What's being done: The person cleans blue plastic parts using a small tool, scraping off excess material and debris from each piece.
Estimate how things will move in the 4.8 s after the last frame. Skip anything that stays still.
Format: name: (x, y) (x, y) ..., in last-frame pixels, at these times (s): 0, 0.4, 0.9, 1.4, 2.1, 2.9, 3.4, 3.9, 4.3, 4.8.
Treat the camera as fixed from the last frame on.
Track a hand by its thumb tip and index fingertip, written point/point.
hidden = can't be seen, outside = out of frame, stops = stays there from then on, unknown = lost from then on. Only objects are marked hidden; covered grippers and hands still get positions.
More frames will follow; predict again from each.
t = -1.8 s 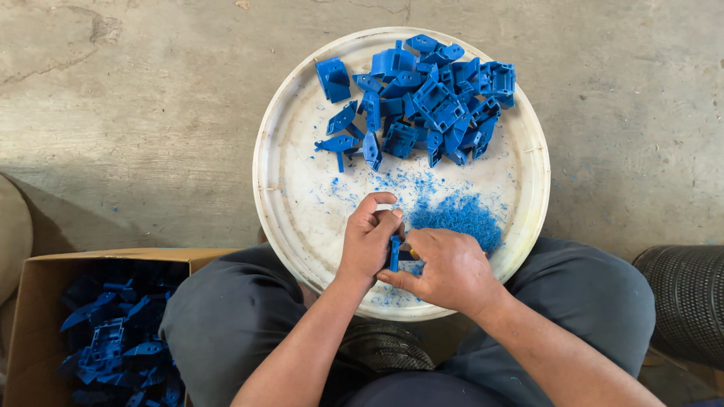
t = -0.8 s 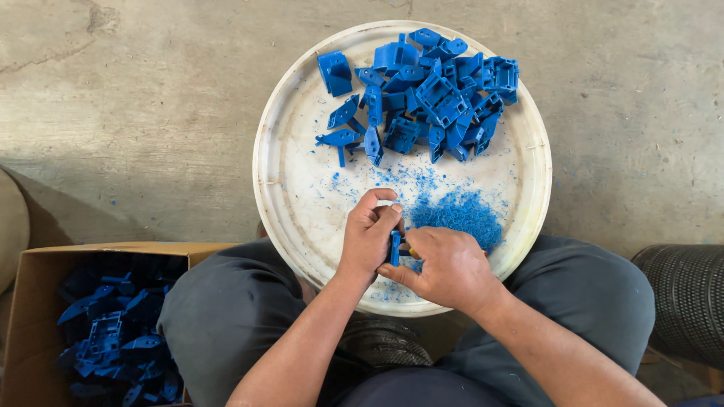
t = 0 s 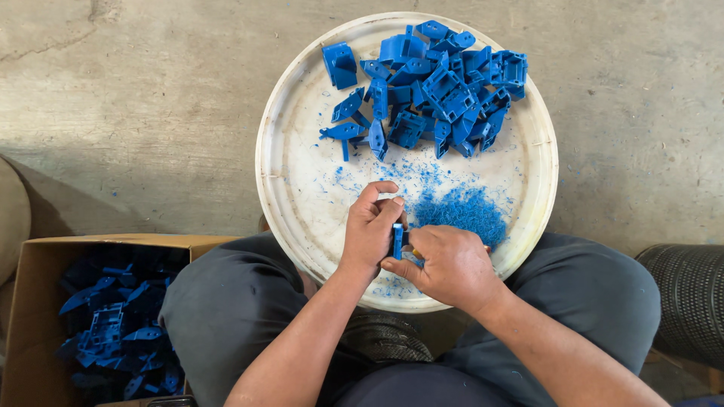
blue plastic part: (398, 241) (398, 236) (404, 229) (406, 232) (407, 232) (409, 222) (401, 211) stops
small yellow-handled knife: (417, 253) (419, 254) (436, 223) (430, 225) (424, 236) (425, 238) (429, 226) (428, 233) (430, 230) (431, 239)
left hand: (401, 202)/(400, 192) (397, 198)/(395, 189) (395, 196)/(406, 217) (395, 198)/(398, 223) (399, 199)/(404, 224) (400, 195)/(395, 226) (395, 212)/(394, 211) (401, 221)/(397, 214) (401, 221)/(398, 215) (404, 209)/(398, 211)
right hand: (385, 268)/(422, 258) (388, 264)/(423, 259) (406, 245)/(428, 226) (396, 267)/(428, 226) (391, 266)/(426, 240) (401, 242)/(429, 251) (399, 241)/(423, 230) (399, 238)/(431, 241) (400, 240)/(431, 238) (401, 243)/(433, 249)

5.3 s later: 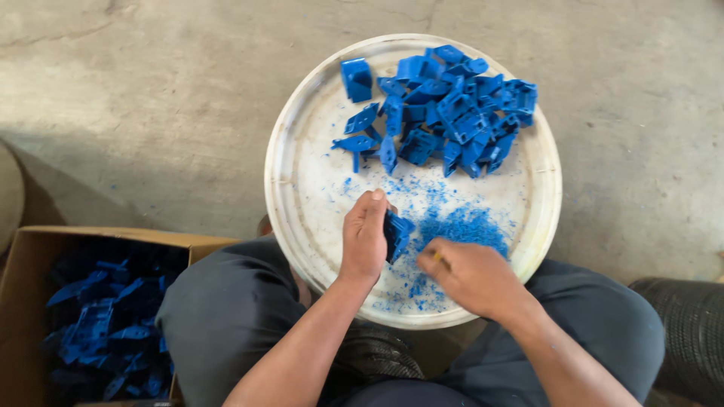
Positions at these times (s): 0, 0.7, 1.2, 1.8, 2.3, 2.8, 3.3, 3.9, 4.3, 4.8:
blue plastic part: (396, 235) (402, 238) (403, 239) (405, 237) (405, 238) (408, 237) (404, 245) (407, 241) stops
small yellow-handled knife: (437, 257) (450, 248) (448, 249) (456, 245) (437, 244) (447, 221) (452, 226) (436, 236) stops
left hand: (379, 193)/(390, 214) (395, 200)/(391, 225) (396, 201)/(391, 226) (396, 202)/(389, 228) (394, 200)/(391, 226) (397, 197)/(409, 211) (409, 202)/(403, 226) (407, 203)/(407, 224) (413, 209)/(409, 229) (416, 210)/(412, 227)
right hand: (425, 260)/(434, 261) (415, 253)/(413, 242) (414, 253)/(414, 244) (412, 254)/(414, 233) (420, 243)/(418, 235) (447, 225)/(441, 209) (438, 231)/(437, 216) (401, 279)/(428, 233) stops

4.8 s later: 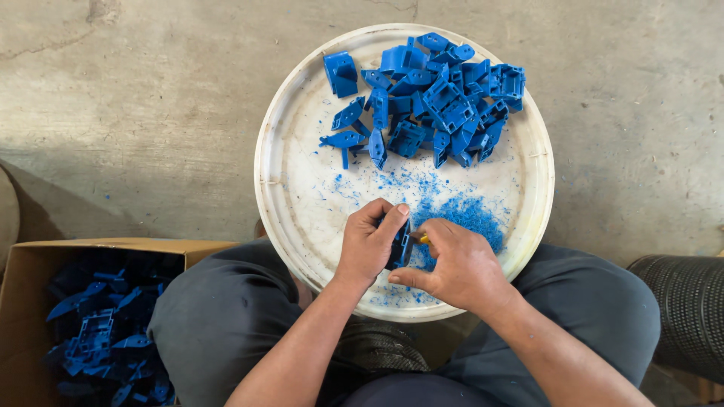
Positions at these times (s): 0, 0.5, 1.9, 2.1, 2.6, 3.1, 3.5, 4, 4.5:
small yellow-handled knife: (423, 239) (422, 241) hidden hidden (428, 250) (424, 251) stops
left hand: (404, 209)/(401, 227) (408, 207)/(405, 226) (466, 175)/(461, 175) (458, 171)/(456, 159) (412, 203)/(407, 224) (404, 202)/(400, 226) stops
right hand: (392, 282)/(419, 237) (396, 286)/(425, 241) (451, 227)/(478, 217) (456, 225)/(481, 213) (397, 274)/(431, 253) (392, 276)/(428, 257) stops

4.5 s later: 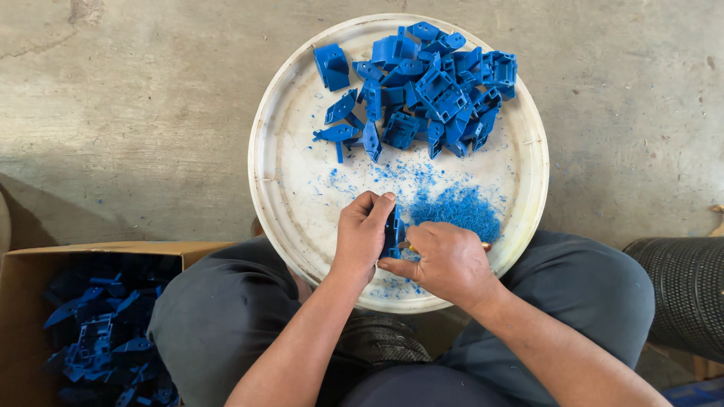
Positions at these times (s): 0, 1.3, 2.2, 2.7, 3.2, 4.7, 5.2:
blue plastic part: (393, 232) (391, 217) (394, 238) (388, 229) (389, 228) (388, 229) (390, 220)
small yellow-handled knife: (414, 248) (418, 240) (410, 233) (428, 238) (431, 238) (415, 241) (421, 242)
left hand: (390, 195)/(387, 218) (383, 191)/(380, 205) (389, 197)/(386, 219) (378, 188)/(379, 213) (380, 189)/(381, 212) (380, 191)/(381, 213) (376, 196)/(384, 203)
right hand: (382, 267)/(417, 252) (393, 242)/(422, 250) (411, 232)/(419, 232) (405, 253)/(414, 233) (389, 260)/(408, 236) (391, 262)/(407, 249) (408, 251)/(401, 256)

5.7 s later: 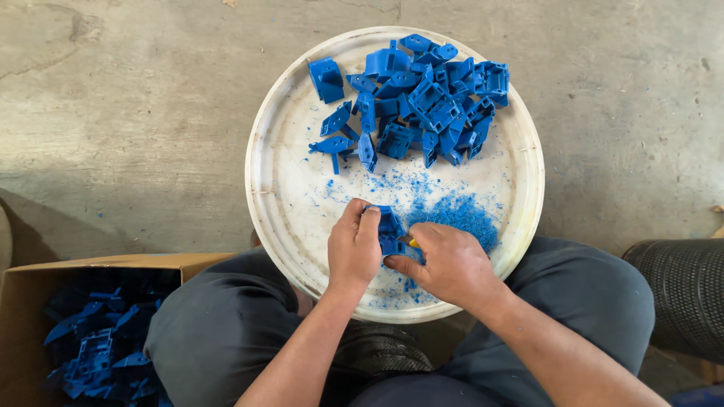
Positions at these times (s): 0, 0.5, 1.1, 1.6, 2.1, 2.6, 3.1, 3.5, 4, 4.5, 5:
blue plastic part: (387, 231) (386, 228) (386, 220) (393, 240) (393, 241) (393, 243) (396, 245) (395, 244) (390, 234) (394, 242) (395, 244)
left hand: (371, 210)/(377, 218) (369, 207)/(376, 214) (372, 204)/(373, 199) (388, 206)/(385, 209) (385, 207)/(381, 215) (386, 208)/(381, 213) (387, 211)/(382, 215) (387, 211)/(382, 216) (377, 206)/(378, 208) (379, 209)/(389, 224) (381, 209)/(392, 225)
right hand: (387, 263)/(415, 244) (389, 262)/(420, 259) (394, 240)/(408, 243) (397, 247)/(411, 233) (386, 283)/(414, 239) (382, 275)/(418, 252) (384, 273)/(420, 256) (385, 274)/(422, 264) (396, 252)/(416, 252) (393, 258)/(419, 236) (393, 258)/(420, 238)

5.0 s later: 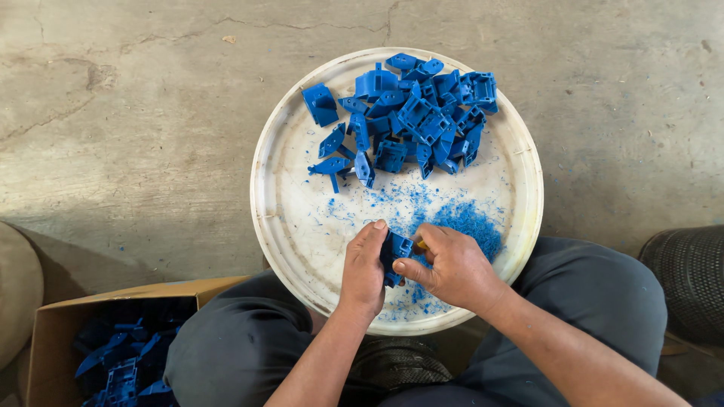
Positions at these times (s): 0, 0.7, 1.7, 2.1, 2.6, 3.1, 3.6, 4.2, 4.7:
blue plastic part: (395, 257) (393, 249) (395, 244) (386, 248) (391, 237) (391, 236) (391, 250) (393, 256) (394, 259)
small yellow-handled knife: (421, 245) (416, 261) (415, 257) (422, 247) (419, 250) (420, 255) (420, 242) (414, 246) (413, 248)
left hand: (379, 223)/(390, 238) (374, 221)/(381, 248) (374, 225)/(385, 247) (376, 222)/(380, 240) (389, 242)/(382, 233) (389, 238)/(383, 231) (383, 223)/(389, 237) (387, 226)/(389, 242) (388, 226)/(390, 243)
right hand: (393, 271)/(420, 248) (394, 269)/(423, 274) (393, 267)/(421, 262) (393, 266)/(416, 252) (389, 266)/(423, 262) (391, 262)/(428, 267) (390, 281)/(415, 243) (385, 298)/(415, 248) (386, 302)/(415, 251)

